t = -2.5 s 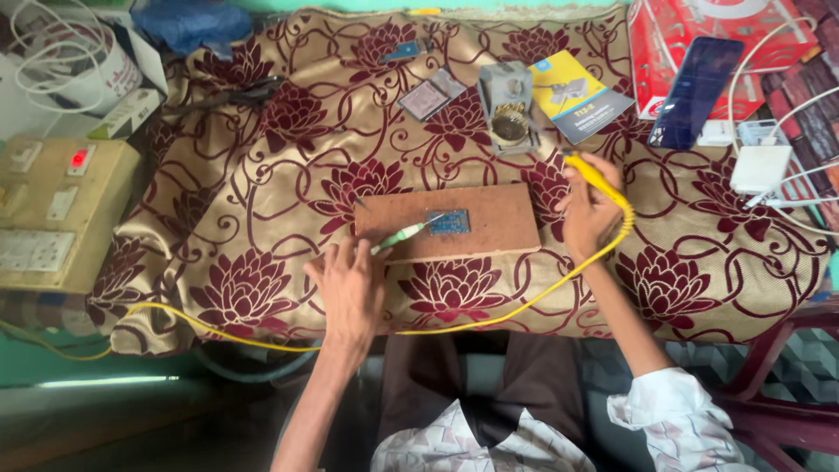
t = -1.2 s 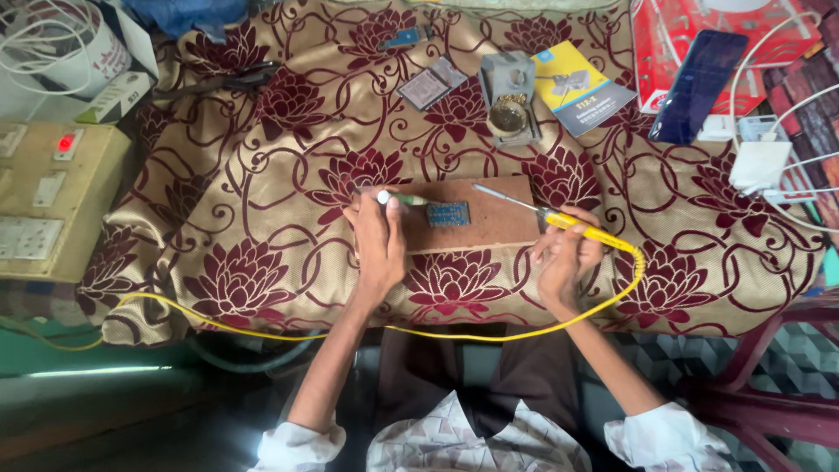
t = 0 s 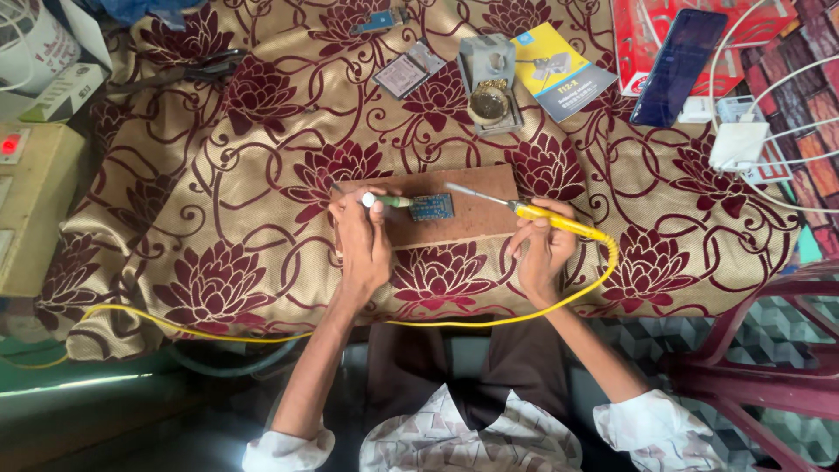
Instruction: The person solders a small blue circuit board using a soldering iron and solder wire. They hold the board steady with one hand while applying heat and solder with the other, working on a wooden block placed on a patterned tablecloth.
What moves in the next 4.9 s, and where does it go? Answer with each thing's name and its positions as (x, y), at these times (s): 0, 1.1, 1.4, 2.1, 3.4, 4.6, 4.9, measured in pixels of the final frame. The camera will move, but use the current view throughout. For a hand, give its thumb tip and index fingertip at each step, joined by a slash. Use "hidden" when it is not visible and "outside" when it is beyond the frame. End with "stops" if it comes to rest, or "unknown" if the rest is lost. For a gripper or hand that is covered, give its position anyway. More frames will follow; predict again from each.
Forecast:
yellow soldering iron: (531, 212) (533, 229) (541, 219) (541, 226) (548, 215) (539, 215) (531, 214)
green and white screwdriver: (389, 201) (377, 203) (392, 214) (385, 204) (380, 204) (407, 200) (404, 201)
left hand: (377, 203)/(383, 193) (360, 203)/(369, 198) (374, 205)/(387, 204) (368, 202)/(378, 197) (360, 202)/(372, 196) (406, 201)/(404, 183) (402, 201)/(401, 184)
right hand: (541, 215)/(536, 202) (550, 218)/(538, 224) (565, 214)/(544, 214) (567, 214)/(550, 219) (574, 199)/(557, 205) (543, 213)/(552, 198) (526, 215)/(535, 199)

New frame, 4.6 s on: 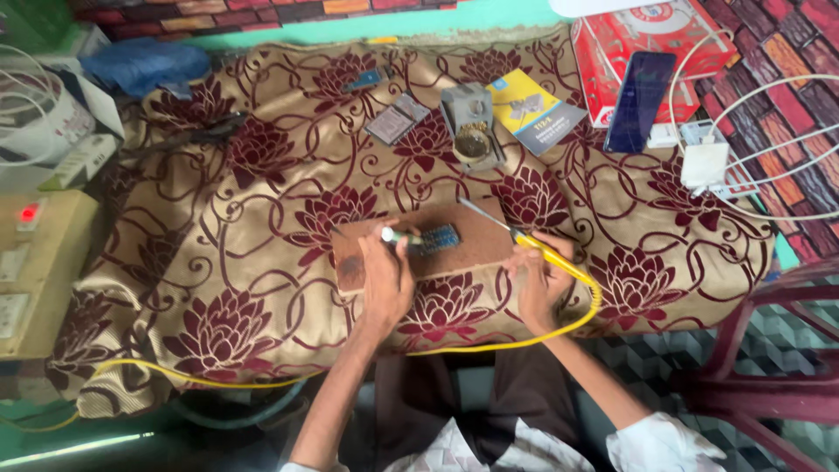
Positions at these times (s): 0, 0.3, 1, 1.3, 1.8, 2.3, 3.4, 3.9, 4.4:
yellow soldering iron: (528, 243) (521, 242) (544, 241) (537, 255) (537, 232) (558, 233) (546, 244) (543, 232) (541, 246)
left hand: (402, 239)/(399, 222) (398, 239)/(396, 223) (388, 246)/(391, 230) (387, 255)/(388, 232) (385, 246)/(387, 229) (385, 239)/(388, 221) (385, 249)/(383, 228) (391, 248)/(386, 220) (389, 249)/(394, 227)
right hand: (531, 240)/(538, 226) (516, 244)/(523, 227) (536, 240)/(543, 223) (519, 241)/(526, 239) (526, 236)/(540, 214) (557, 221)/(559, 202) (539, 238)/(544, 225) (538, 225)/(532, 208) (555, 223)/(539, 227)

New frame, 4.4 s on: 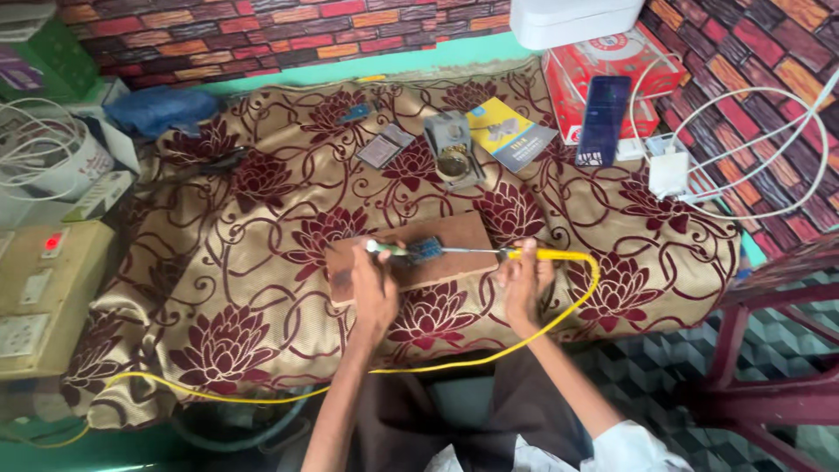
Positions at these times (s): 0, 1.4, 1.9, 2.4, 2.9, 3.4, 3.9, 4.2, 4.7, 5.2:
yellow soldering iron: (522, 253) (525, 254) (517, 256) (528, 255) (517, 259) (517, 259) (485, 242) (475, 210) (474, 216) (470, 223)
left hand: (380, 262)/(383, 242) (379, 259)/(377, 241) (381, 265)/(379, 233) (381, 267)/(382, 243) (381, 265)/(385, 244) (383, 266)/(381, 241) (380, 267)/(383, 246) (378, 257)/(368, 232) (378, 264)/(372, 236) (378, 265)/(372, 238)
right hand: (532, 231)/(518, 236) (539, 228)/(521, 235) (527, 234)/(515, 240) (543, 236)/(536, 241) (529, 245)/(522, 249) (523, 245)/(519, 253) (476, 234)/(480, 247) (458, 215)/(463, 215) (454, 214)/(469, 231) (452, 216)/(464, 233)

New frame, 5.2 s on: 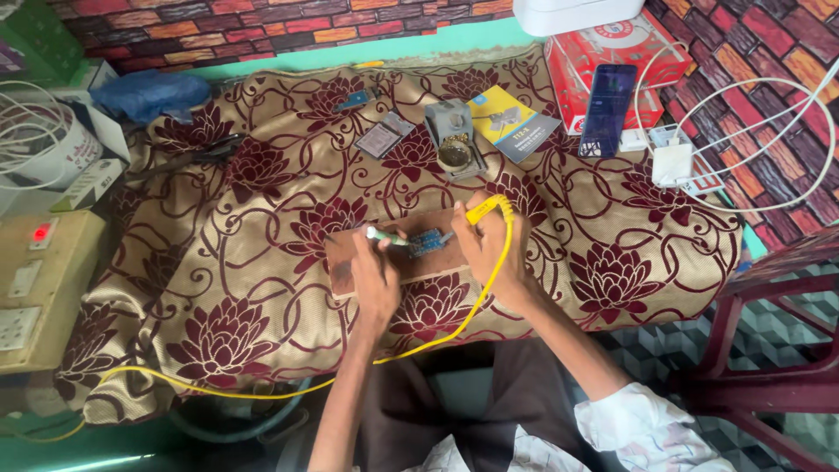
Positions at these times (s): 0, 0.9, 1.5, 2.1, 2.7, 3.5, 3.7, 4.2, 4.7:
yellow soldering iron: (476, 214) (486, 233) (523, 173) (496, 174) (522, 233) (529, 245) (523, 248) (522, 261) (523, 259)
right hand: (457, 207)/(469, 224) (465, 229)/(477, 248) (526, 158)/(523, 151) (486, 163)/(483, 151) (542, 218)/(523, 215) (554, 232)/(536, 234) (538, 239)/(532, 237) (529, 252)/(524, 249) (529, 251)/(524, 250)

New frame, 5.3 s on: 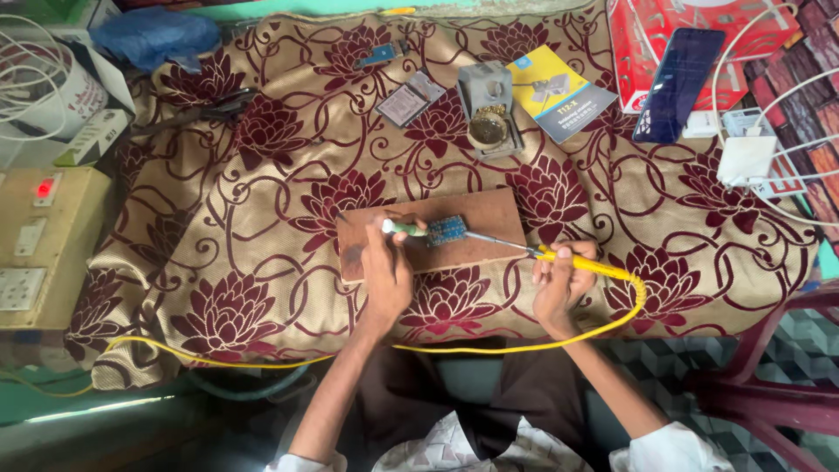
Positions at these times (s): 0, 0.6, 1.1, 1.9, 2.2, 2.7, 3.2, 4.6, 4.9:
yellow soldering iron: (553, 256) (554, 256) (546, 266) (554, 259) (554, 260) (555, 258) (552, 262) (555, 248) (596, 225)
right hand: (563, 250)/(558, 252) (565, 248)/(561, 251) (554, 260)/(555, 261) (566, 253)/(560, 253) (566, 255)/(559, 255) (565, 252)/(561, 254) (560, 252)/(560, 256) (569, 242)/(561, 241) (606, 223)/(608, 220)

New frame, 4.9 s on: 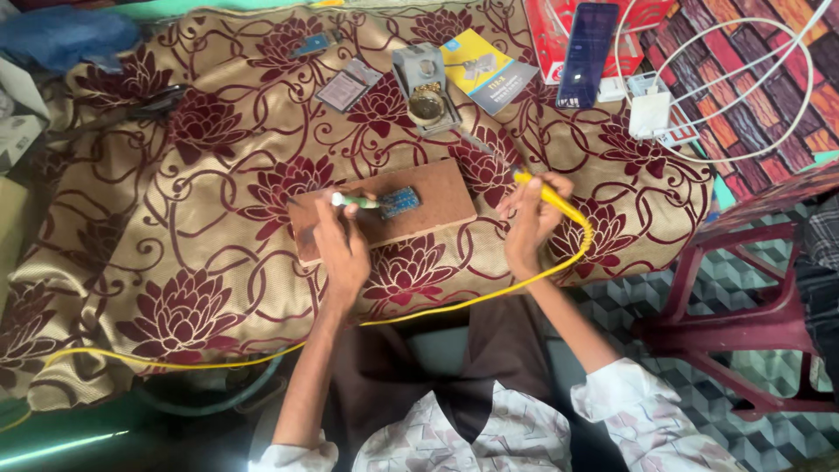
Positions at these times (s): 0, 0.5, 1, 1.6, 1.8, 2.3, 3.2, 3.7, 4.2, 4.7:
yellow soldering iron: (528, 182) (469, 122) (483, 127) (504, 183) (503, 184) (501, 186) (499, 200) (495, 203) (492, 210) (491, 211)
right hand: (537, 178)/(538, 177) (463, 115)/(466, 107) (477, 121)/(479, 112) (515, 181)/(504, 168) (516, 182)/(505, 170) (508, 183)/(501, 171) (512, 189)/(498, 189) (504, 189)/(494, 192) (495, 197)/(490, 202) (494, 200)/(487, 204)

